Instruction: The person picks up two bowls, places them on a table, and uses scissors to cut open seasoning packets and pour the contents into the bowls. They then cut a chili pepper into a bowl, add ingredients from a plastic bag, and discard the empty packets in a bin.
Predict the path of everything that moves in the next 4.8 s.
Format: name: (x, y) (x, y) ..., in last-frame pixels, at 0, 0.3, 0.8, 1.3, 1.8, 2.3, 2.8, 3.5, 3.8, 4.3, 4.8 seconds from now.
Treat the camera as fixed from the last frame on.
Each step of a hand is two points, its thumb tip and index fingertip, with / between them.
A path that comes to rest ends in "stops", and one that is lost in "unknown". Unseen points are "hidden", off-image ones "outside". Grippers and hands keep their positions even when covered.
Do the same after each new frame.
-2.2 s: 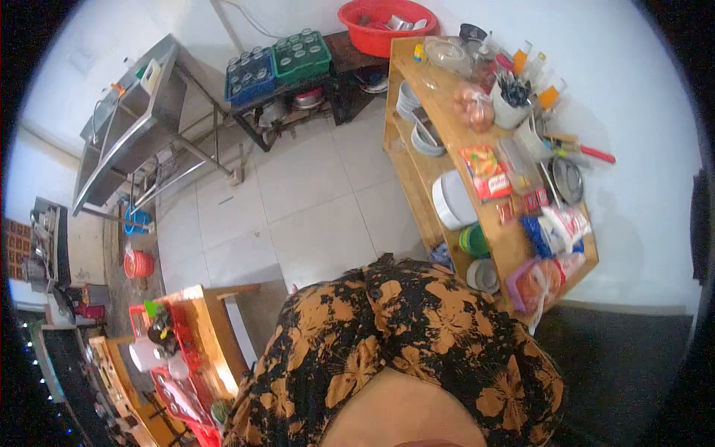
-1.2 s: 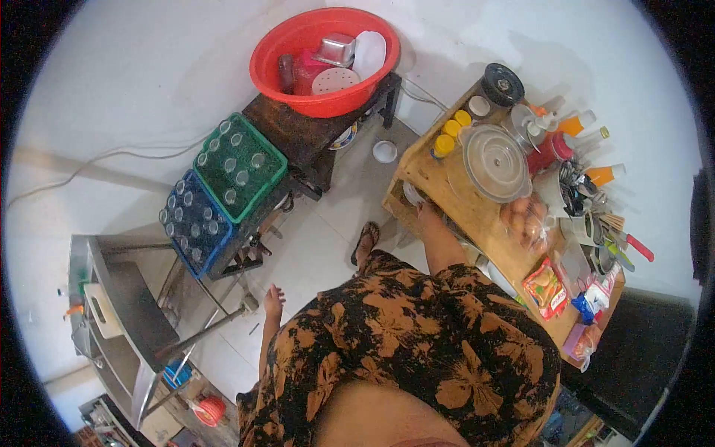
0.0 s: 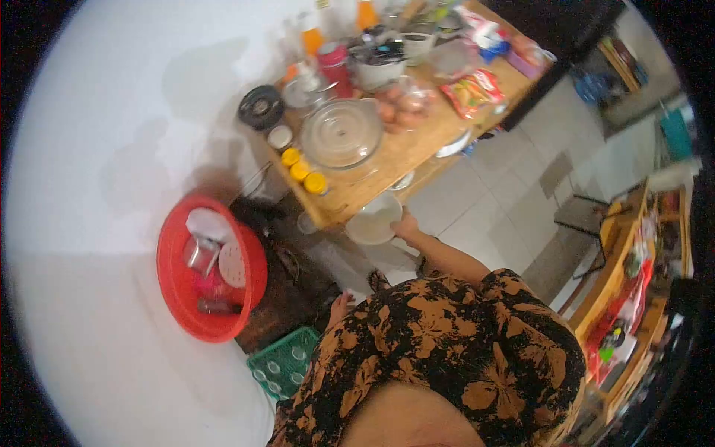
larger white bowl: (373, 219) (448, 232) (567, 177) (599, 135) (643, 141) (653, 134) (654, 184) (680, 200) (679, 221) (684, 250) hidden
white bowl: hidden hidden hidden (587, 118) (606, 118) (619, 119) (627, 120) (658, 162) (667, 179) (691, 221) (692, 226)
left hand: (343, 289)/(349, 290) (415, 208)/(429, 215) (558, 158)/(555, 172) (588, 113)/(584, 114) (568, 94)/(566, 92) (592, 98)/(589, 96) (626, 118)/(625, 116) (646, 153)/(645, 153) (668, 178)/(667, 179) (694, 216)/(691, 219) (694, 219)/(691, 220)
right hand: (397, 219)/(404, 202) (459, 240)/(460, 220) (567, 196)/(570, 185) (601, 151)/(604, 148) (641, 154)/(645, 156) (652, 142)/(656, 147) (652, 189)/(651, 196) (676, 205)/(675, 211) (675, 223)/(674, 229) (680, 254)/(679, 260) unknown

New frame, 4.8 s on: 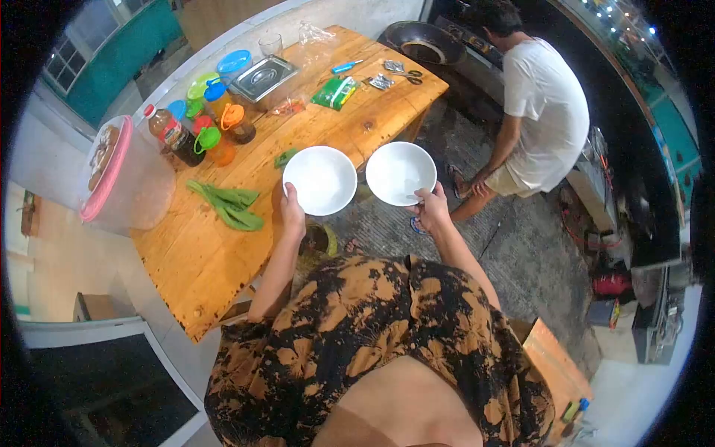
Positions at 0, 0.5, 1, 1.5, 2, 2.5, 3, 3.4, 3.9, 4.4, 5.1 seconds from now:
larger white bowl: (400, 173) (383, 112) (372, 102) stops
white bowl: (320, 180) (322, 150) (317, 135) stops
silver foil seasoning packet: (380, 82) (380, 82) (380, 82) (388, 92) (392, 63) (387, 96) (374, 98) (377, 99) (395, 90) stops
blue gas lighter: (344, 67) (344, 67) (344, 67) (344, 67) (344, 67) (344, 67) (344, 67) (344, 67) (344, 67) (373, 52) (529, 81)
left hand: (285, 180)/(295, 180) (297, 161)/(299, 164) (300, 155)/(295, 162) (328, 122)/(318, 130) (333, 124)/(331, 122) (375, 95)/(375, 91) (371, 103)/(371, 99) (373, 99)/(372, 101) (392, 82)/(387, 81) (365, 64)/(361, 61) (509, 73)/(506, 74)
right hand: (418, 188)/(424, 176) (400, 127)/(399, 123) (387, 92)/(386, 96) (388, 87)/(384, 80) (394, 56)/(393, 59) (384, 92)/(388, 88) (384, 89)/(385, 90) (387, 82)/(385, 87) (402, 69)/(401, 66) (429, 76)/(427, 77) (527, 88)/(528, 89)

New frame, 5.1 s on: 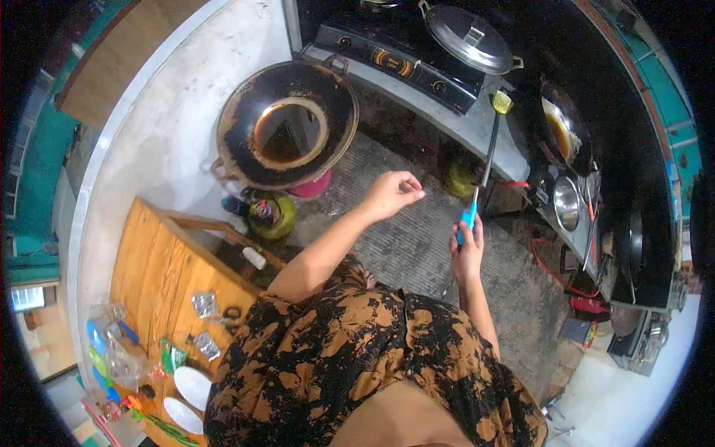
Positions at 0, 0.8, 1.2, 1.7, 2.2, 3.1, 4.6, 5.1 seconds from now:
silver foil seasoning packet: (207, 346) (207, 346) (207, 346) (207, 346) (207, 346) (207, 346) (218, 345) (223, 414)
blue gas lighter: (468, 220) (380, 30) (370, 23) (369, 21) (365, 72) (354, 250) (160, 315) (160, 315)
left hand: (421, 191)/(416, 186) (342, 48)/(341, 50) (345, 50)/(342, 54) (343, 48)/(346, 54) (360, 21)/(357, 26) (399, 282)/(396, 273) (207, 430)/(203, 424) (218, 416)/(216, 406)
right hand: (463, 219)/(468, 208) (377, 33)/(377, 34) (368, 26)/(368, 27) (367, 24)/(367, 26) (422, 138)/(422, 129) (358, 245)/(356, 245) (214, 341)/(204, 329) (214, 413)/(210, 404)

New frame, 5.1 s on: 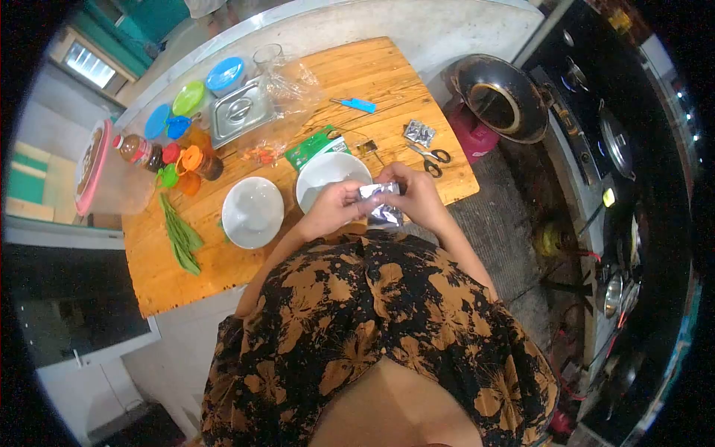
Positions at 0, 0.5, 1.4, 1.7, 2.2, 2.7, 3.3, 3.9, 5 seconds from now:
silver foil seasoning packet: (381, 205) (528, 204) (335, 197) (350, 182) (358, 150) (369, 144) (382, 158) (380, 173) (333, 176)
black-handled scissors: (431, 159) (431, 159) (431, 159) (431, 159) (419, 165) (396, 194) (397, 187) (396, 188) (401, 168)
left hand: (376, 202)/(377, 193) (343, 190)/(350, 184) (346, 192)/(344, 192) (352, 184)/(355, 172) (363, 156)/(360, 145) (377, 153)/(371, 143) (388, 166)/(383, 153) (383, 185)/(388, 174) (329, 179)/(328, 171)
right hand: (378, 193)/(385, 181) (430, 196)/(434, 196) (356, 199)/(369, 193) (360, 184)/(372, 181) (431, 167)/(431, 154) (398, 204)/(397, 186) (393, 193)/(396, 182) (393, 191)/(393, 183) (351, 174)/(348, 169)

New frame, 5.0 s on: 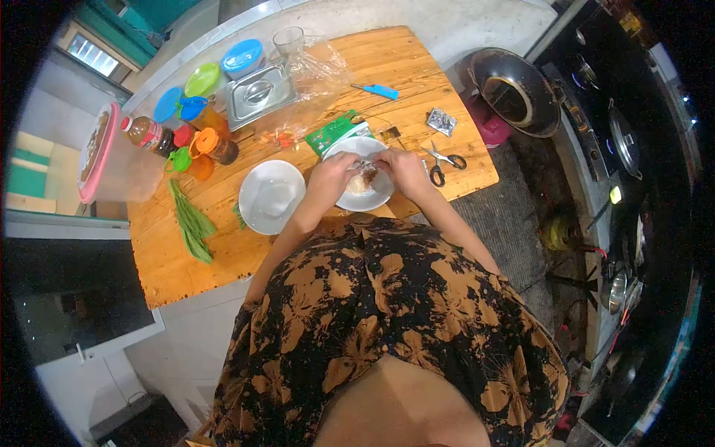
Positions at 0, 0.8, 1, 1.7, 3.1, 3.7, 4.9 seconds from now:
silver foil seasoning packet: (363, 165) (360, 166) (360, 169) (423, 173) (415, 167) stops
small clear seasoning oil sachet: (390, 134) (390, 134) (390, 134) (390, 134) (390, 134) (398, 134) (386, 164)
left hand: (359, 168)/(357, 160) (355, 173)/(352, 170) (352, 175)/(350, 170) (355, 170)/(351, 166) (365, 159)/(363, 155) (354, 166)/(352, 160) (378, 164)/(379, 163)
right hand: (381, 165)/(378, 158) (369, 174)/(372, 170) (368, 176)/(371, 172) (422, 159)/(425, 153) (414, 147)/(417, 134) (390, 119)/(394, 123) (390, 159)/(389, 160)

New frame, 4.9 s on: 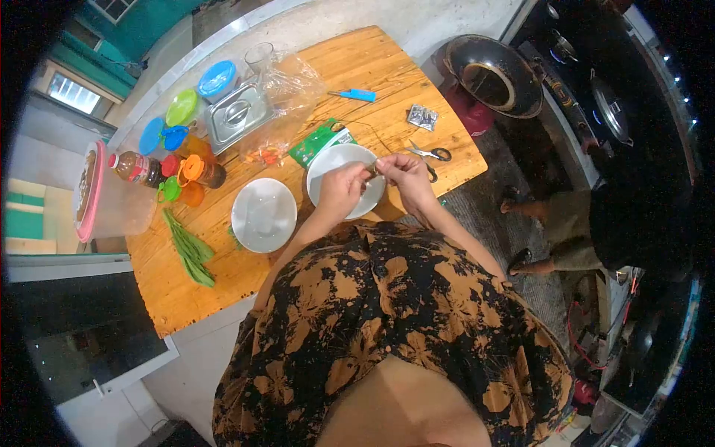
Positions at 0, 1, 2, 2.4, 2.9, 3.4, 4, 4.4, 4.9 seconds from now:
black-handled scissors: (430, 156) (430, 156) (360, 186) (359, 189) (376, 185) (408, 176) (418, 171) (419, 154) hidden
small clear seasoning oil sachet: (371, 170) (357, 191) (339, 169) (343, 173) (354, 166) (386, 162) (380, 171) (336, 179) (339, 179)
left hand: (362, 171)/(364, 170) (357, 177)/(363, 181) (326, 155)/(328, 151) (330, 158)/(338, 156) (342, 149)/(346, 143) (379, 147)/(382, 145) (371, 156)/(376, 153) (334, 167)/(337, 165) (325, 177)/(341, 163)
right hand: (374, 164)/(373, 165) (390, 166)/(384, 150) (358, 197)/(364, 170) (357, 201)/(368, 178) (378, 197)/(383, 175) (412, 186)/(415, 166) (414, 177)/(419, 166) (422, 164)/(427, 147) (404, 147)/(405, 140)

